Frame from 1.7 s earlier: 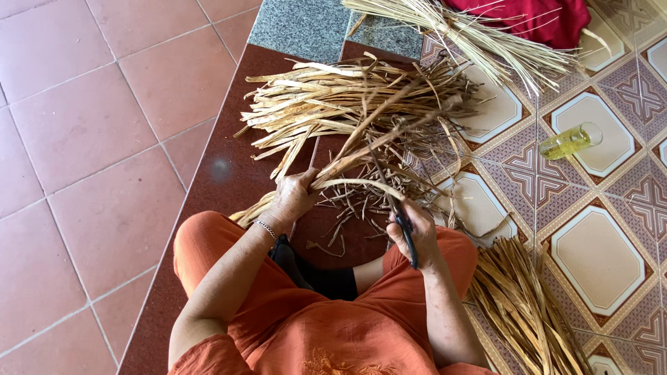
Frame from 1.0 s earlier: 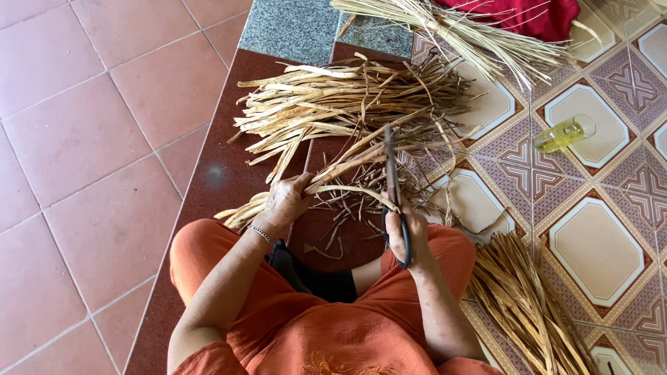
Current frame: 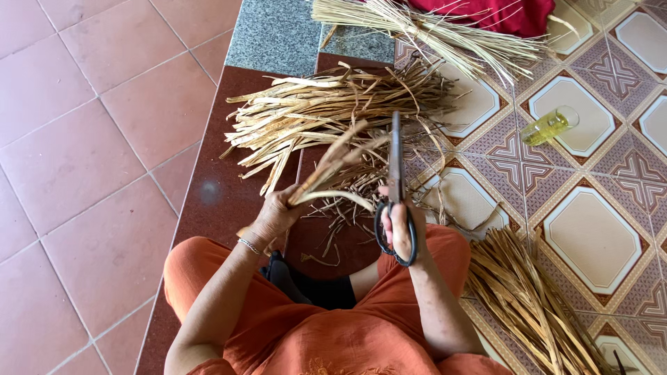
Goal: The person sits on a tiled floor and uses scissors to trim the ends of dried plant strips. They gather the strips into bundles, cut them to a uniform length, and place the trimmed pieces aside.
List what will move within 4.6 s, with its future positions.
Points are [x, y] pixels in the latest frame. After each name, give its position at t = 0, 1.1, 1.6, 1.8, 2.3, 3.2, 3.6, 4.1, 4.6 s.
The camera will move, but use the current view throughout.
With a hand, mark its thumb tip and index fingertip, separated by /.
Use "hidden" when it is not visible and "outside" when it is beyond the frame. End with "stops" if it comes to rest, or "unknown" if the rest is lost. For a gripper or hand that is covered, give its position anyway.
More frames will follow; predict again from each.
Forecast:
black-handled scissors: [396, 192] [384, 214] [361, 220] [358, 218] [363, 223] [365, 212] [374, 233] [342, 249] [348, 261]
small handful of dried strips: [300, 194] [289, 196] [291, 198] [287, 197] [280, 195] [267, 205] [247, 197] [238, 199] [230, 197]
left hand: [308, 207]/[311, 196] [302, 200]/[305, 207] [305, 203]/[310, 204] [302, 196]/[312, 202] [296, 192]/[298, 202] [277, 211]/[278, 219] [256, 203]/[263, 197] [246, 202]/[253, 193] [233, 202]/[243, 192]
right hand: [398, 209]/[381, 191] [390, 216]/[378, 201] [348, 234]/[362, 204] [350, 235]/[362, 205] [360, 241]/[353, 223] [374, 221]/[354, 209] [392, 254]/[358, 231] [365, 261]/[333, 245] [366, 269]/[336, 255]

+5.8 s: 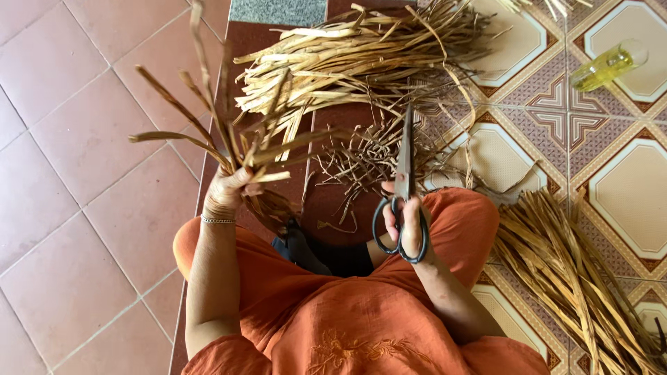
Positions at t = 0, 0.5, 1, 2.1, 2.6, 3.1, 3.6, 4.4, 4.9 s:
black-handled scissors: [403, 187] [378, 199] [399, 190] [367, 191] [353, 187] stops
small handful of dried strips: [238, 167] [237, 169] [233, 164] [229, 151] [306, 155] [571, 235] [588, 315] hidden hidden
thick bundle of brown dried strips: [568, 279] [568, 279] [568, 279] [568, 279] [568, 279] [568, 279] [568, 279] [621, 300] [600, 292]
left hand: [250, 169]/[255, 153] [243, 176]/[250, 161] [237, 169]/[253, 156] [255, 152]/[252, 151] [332, 177]/[326, 171] [414, 211]/[421, 157] [379, 205]/[383, 169] [379, 207]/[384, 177] [375, 207]/[380, 180]
right hand: [416, 205]/[382, 187] [402, 204]/[364, 194] [412, 202]/[378, 190] [355, 199]/[371, 192] [325, 232]/[340, 187] [520, 211]/[508, 204] [606, 306]/[599, 305] [476, 267]/[524, 219] [483, 251]/[531, 210]

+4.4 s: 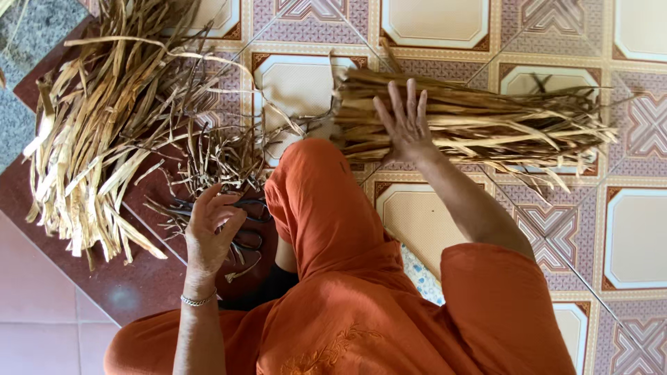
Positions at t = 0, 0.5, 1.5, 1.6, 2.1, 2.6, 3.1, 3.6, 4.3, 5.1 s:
thick bundle of brown dried strips: [464, 123] [460, 121] [465, 122] [470, 116] [477, 118] [436, 113] [344, 182] [355, 191] [341, 215] [347, 199]
single long thin dried strip: [227, 61] [227, 61] [234, 57] [238, 56] [213, 57] [180, 117] [231, 120] [285, 245] [279, 173] [300, 117]
left hand: [242, 215]/[220, 187] [243, 213]/[225, 188] [285, 123]/[285, 122] [291, 112]/[287, 119] [251, 119]/[253, 120] [245, 206]/[249, 188] [299, 246]/[306, 225] [309, 252]/[312, 243] [320, 224]/[312, 208] [321, 225]/[317, 211]
right hand: [386, 162]/[378, 92] [382, 141]/[387, 71] [398, 139]/[406, 70] [399, 134]/[408, 69] [406, 122]/[415, 75] [396, 103]/[384, 62] [330, 208]/[290, 159] [316, 192]/[309, 162] [316, 223]/[287, 173] [316, 126]/[318, 124]

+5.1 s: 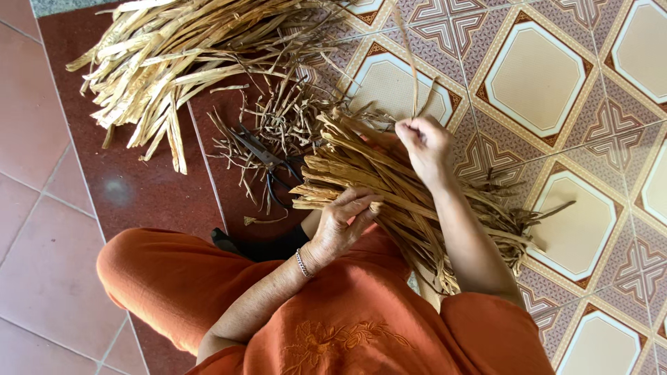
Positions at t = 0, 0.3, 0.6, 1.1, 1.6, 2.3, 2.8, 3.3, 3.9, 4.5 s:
single long thin dried strip: [413, 112] [376, 176] [359, 207] [363, 198] [368, 194] [376, 183] [373, 185] [380, 182] stops
left hand: [375, 212]/[380, 198] [372, 196]/[368, 177] [377, 207]/[373, 184] [370, 196]/[371, 192] [375, 200]/[366, 188] [371, 201]/[360, 198] [368, 218]/[359, 216] [318, 169]/[296, 111] [345, 161]/[337, 118] [370, 223]/[381, 206]
right hand: [399, 129]/[399, 128] [382, 183]/[383, 181] [358, 202]/[358, 198] [387, 187]/[377, 176] [368, 170]/[381, 173] [388, 164]/[389, 161] [393, 132]/[398, 135] [397, 175]/[403, 156] [392, 156]/[401, 164] [404, 166]/[403, 157]

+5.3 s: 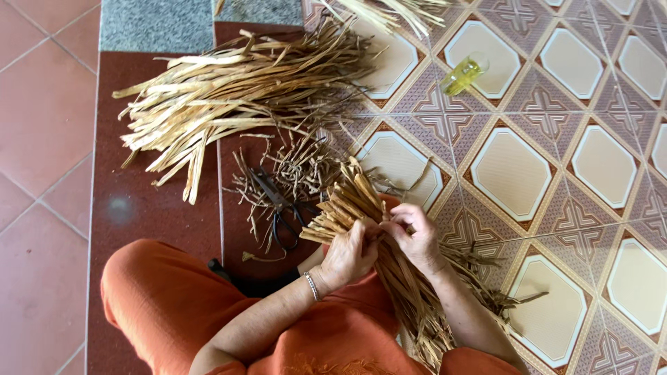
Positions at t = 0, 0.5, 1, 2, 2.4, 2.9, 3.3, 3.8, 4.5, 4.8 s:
black-handled scissors: [278, 202] [278, 202] [278, 202] [278, 202] [278, 202] [278, 202] [278, 202] [267, 226] [308, 198] [304, 202]
thick bundle of brown dried strips: [406, 266] [416, 266] [408, 268] [407, 258] [437, 240] [449, 214] [445, 207] stops
single long thin dried strip: [384, 221] [381, 232] [384, 241] [379, 242] [422, 224] [427, 181] [421, 170] stops
left hand: [374, 242]/[375, 225] [370, 239]/[374, 231] [381, 257]/[372, 253] [328, 255]/[329, 250] [244, 188]/[244, 187] [227, 169]/[230, 133] [229, 174]/[227, 161] [249, 190]/[232, 163] [232, 192]/[222, 168] [233, 179]/[225, 167]
right hand: [384, 222]/[392, 212] [382, 240]/[385, 236] [384, 238]/[383, 235] [375, 280]/[404, 215] [419, 246]/[433, 218] [435, 205]/[449, 174] [289, 256]/[291, 240] [281, 257]/[288, 239] [324, 230]/[310, 221] [314, 234]/[303, 224]

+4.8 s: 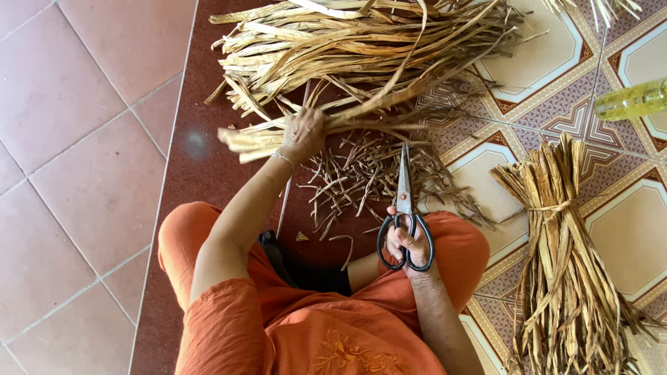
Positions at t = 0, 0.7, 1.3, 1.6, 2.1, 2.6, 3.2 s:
black-handled scissors: [404, 203] [406, 202] [418, 196] [406, 197] [406, 196] [384, 183] [341, 167]
handful of pale dried strips: [339, 120] [340, 120] [354, 2] outside outside [147, 54] [256, 103]
left hand: [326, 130]/[322, 114] [321, 133]/[318, 126] [367, 12]/[348, 6] outside [311, 9]/outside outside/[95, 6] [193, 108]/[206, 95]
right hand: [399, 233]/[389, 212] [394, 229]/[394, 208] [398, 222]/[399, 200] [391, 223]/[393, 200] [388, 219]/[397, 202] [366, 193]/[375, 184] [310, 208]/[321, 166]

